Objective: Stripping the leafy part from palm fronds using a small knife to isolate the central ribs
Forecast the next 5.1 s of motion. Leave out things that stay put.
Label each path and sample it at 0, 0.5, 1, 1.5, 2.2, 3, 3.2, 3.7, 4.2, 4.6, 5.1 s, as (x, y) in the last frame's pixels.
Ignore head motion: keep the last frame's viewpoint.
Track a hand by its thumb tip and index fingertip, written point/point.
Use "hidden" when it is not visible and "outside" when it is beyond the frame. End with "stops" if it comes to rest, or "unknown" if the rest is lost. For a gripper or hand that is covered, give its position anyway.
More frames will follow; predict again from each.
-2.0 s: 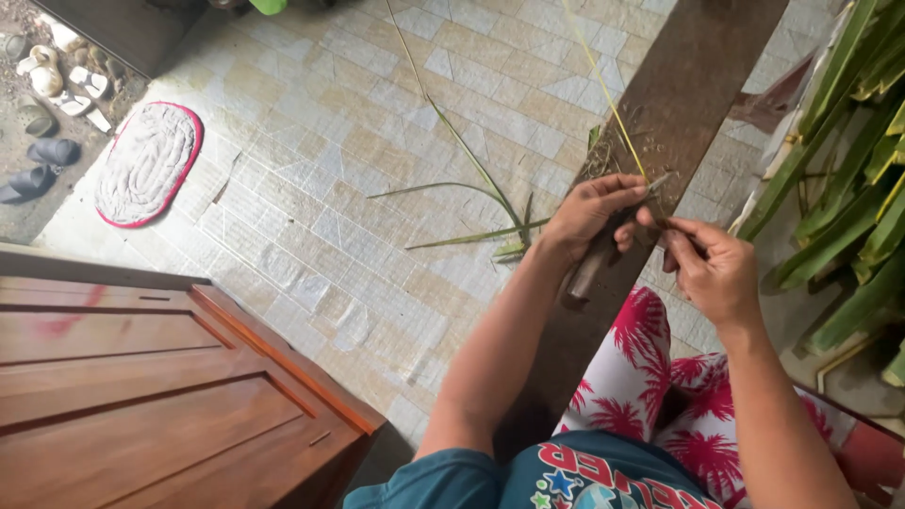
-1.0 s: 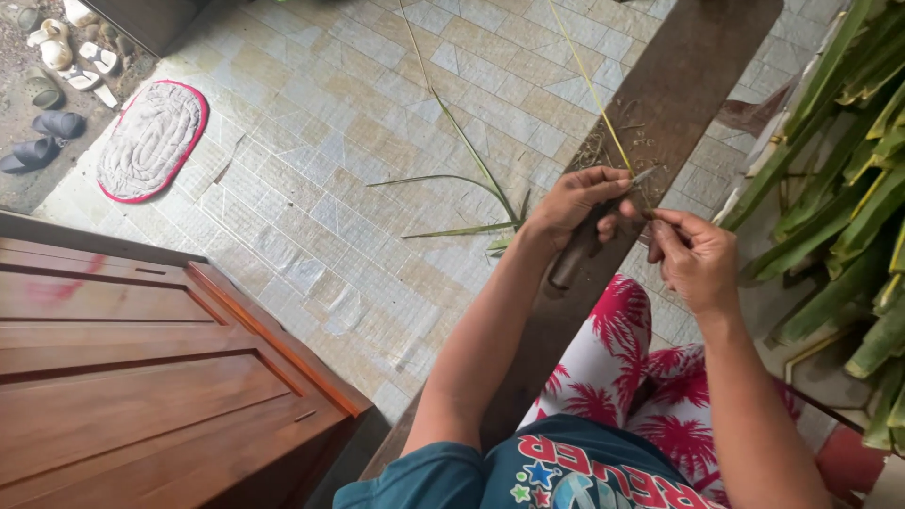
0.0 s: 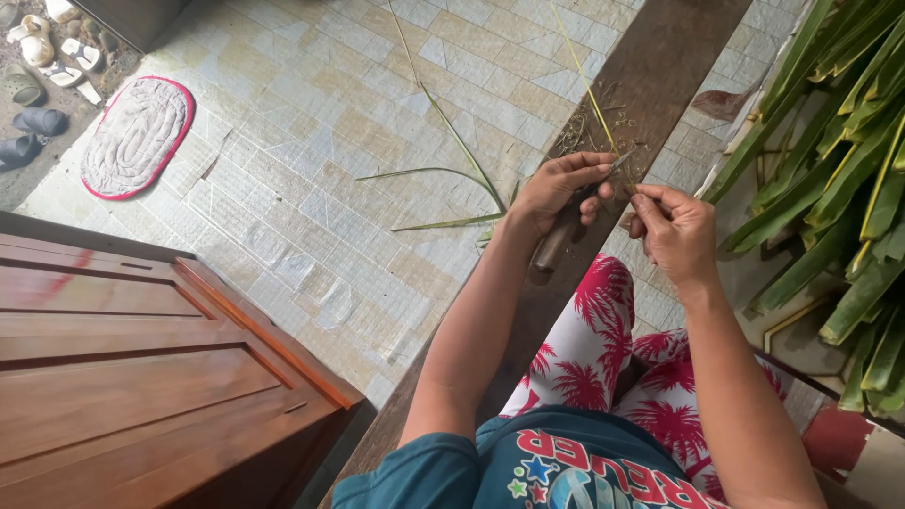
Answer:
small wooden-handled knife: (577, 205) (577, 197) (576, 197) (537, 166) (557, 189) (581, 196) (584, 197) (536, 176) (572, 200) (571, 193) (566, 171)
thin yellow palm rib: (591, 96) (593, 97) (597, 100) (577, 106) (586, 100) (591, 87) (592, 97) (557, 114) (585, 94) (589, 102) (588, 111)
left hand: (603, 167)/(608, 158) (601, 160)/(604, 152) (601, 156)/(604, 147) (551, 122)/(554, 112) (585, 155)/(591, 146) (613, 169)/(620, 168) (615, 168)/(618, 172) (558, 141)/(566, 143) (600, 170)/(599, 167) (599, 163)/(598, 157) (587, 136)/(592, 132)
right hand: (638, 197)/(631, 188) (635, 194)/(629, 183) (633, 195)/(626, 184) (625, 200)/(616, 192) (622, 192)/(615, 183) (638, 206)/(630, 192) (640, 208)/(631, 195) (622, 216)/(612, 206) (632, 201)/(623, 192) stops

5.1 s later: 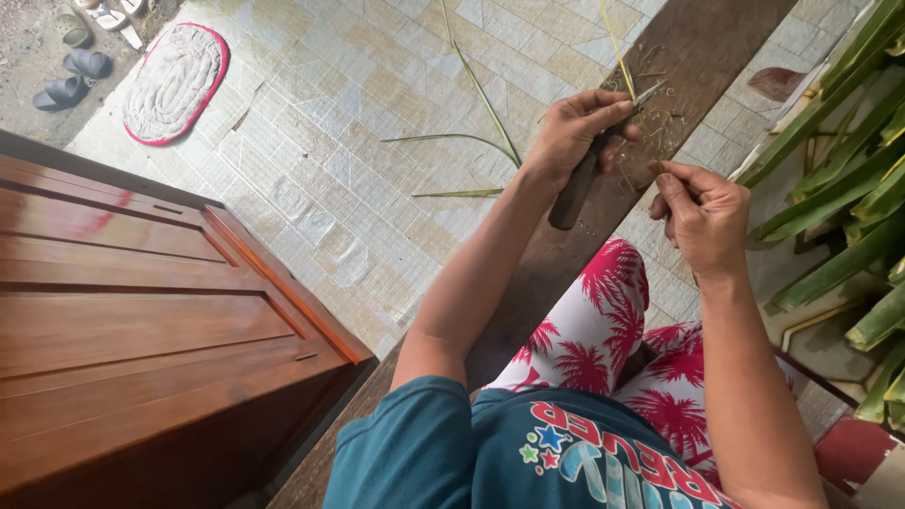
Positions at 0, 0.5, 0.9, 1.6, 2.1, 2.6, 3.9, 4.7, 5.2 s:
small wooden-handled knife: (598, 146) (588, 150) (598, 162) (599, 164) (569, 135) (593, 161) (584, 159) (559, 140) (593, 164)
thin yellow palm rib: (628, 81) (644, 91) (640, 96) (634, 96) (611, 96) (627, 94) (624, 88) (609, 88) (614, 86)
left hand: (624, 108)/(630, 104) (616, 111)/(628, 101) (631, 130)/(645, 124) (635, 130)/(639, 133) (589, 91)/(598, 82) (626, 129)/(633, 126) (616, 122)/(631, 115) (584, 94)/(591, 86) (624, 134)/(628, 131)

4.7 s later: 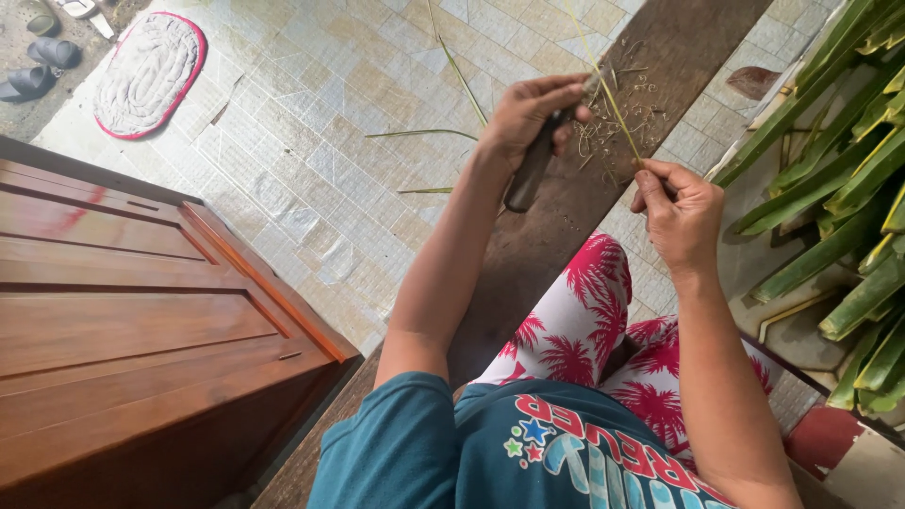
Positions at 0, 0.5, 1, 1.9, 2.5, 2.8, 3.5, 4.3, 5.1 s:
small wooden-handled knife: (550, 133) (583, 158) (567, 145) (556, 134) (565, 141) (580, 155) (582, 153) (574, 158) (545, 115)
thin yellow palm rib: (601, 81) (606, 78) (596, 80) (595, 84) (603, 79) (614, 76) (626, 81) (597, 79) (591, 82)
left hand: (576, 86)/(582, 79) (615, 127)/(618, 125) (599, 108)/(607, 108) (581, 89)/(588, 85) (593, 101)/(598, 92) (610, 122)/(617, 115) (614, 122)/(627, 114) (609, 124)/(613, 121) (555, 68)/(562, 51)

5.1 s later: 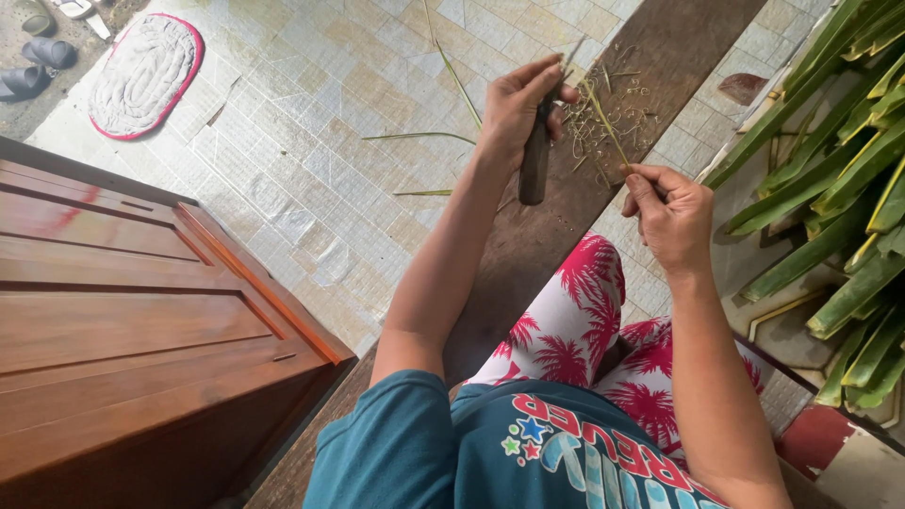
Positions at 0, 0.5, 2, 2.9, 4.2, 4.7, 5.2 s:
small wooden-handled knife: (543, 117) (569, 151) (560, 161) (540, 145) (563, 156) (578, 163) (566, 165)
thin yellow palm rib: (588, 85) (607, 85) (606, 88) (582, 92) (593, 82) (611, 84) (593, 92)
left hand: (553, 71)/(560, 54) (600, 111)/(608, 105) (596, 124)/(606, 118) (565, 103)/(571, 94) (590, 122)/(597, 114) (610, 130)/(615, 121) (592, 136)/(600, 132)

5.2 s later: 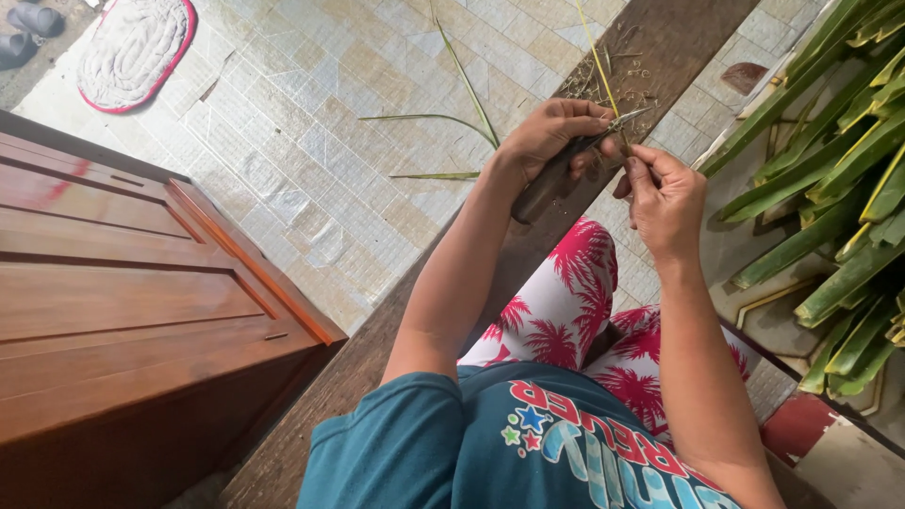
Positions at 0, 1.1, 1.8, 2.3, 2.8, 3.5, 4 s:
small wooden-handled knife: (571, 153) (570, 148) (550, 134) (580, 159) (572, 154) (576, 158) (570, 152)
thin yellow palm rib: (604, 78) (605, 66) (582, 73) (614, 69) (606, 73) (619, 71) (607, 71)
left hand: (600, 125)/(608, 120) (598, 118)/(609, 107) (575, 96)/(583, 93) (609, 128)/(618, 119) (602, 123)/(609, 117) (611, 128)/(621, 122) (603, 118)/(615, 109)

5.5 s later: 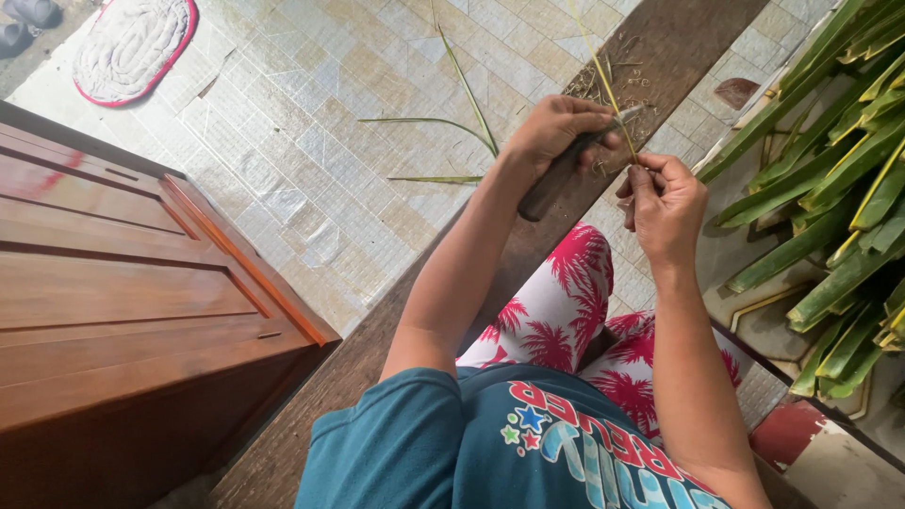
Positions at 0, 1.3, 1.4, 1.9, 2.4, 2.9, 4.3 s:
small wooden-handled knife: (573, 153) (547, 126) (546, 130) (580, 119) (589, 138) (610, 127) (589, 154)
thin yellow palm rib: (605, 79) (626, 75) (646, 77) (640, 76) (636, 78) (664, 75) (619, 37)
left hand: (603, 121)/(609, 115) (568, 83)/(575, 80) (568, 82)/(570, 90) (579, 67)/(587, 77) (575, 27)/(584, 39) (554, 53)/(554, 59) (619, 116)/(625, 105)
right hand: (637, 165)/(631, 160) (642, 165)/(638, 159) (650, 162)/(644, 159) (635, 154)/(625, 146) (631, 163)/(624, 161) (648, 152)/(640, 145) (652, 139)/(644, 136)

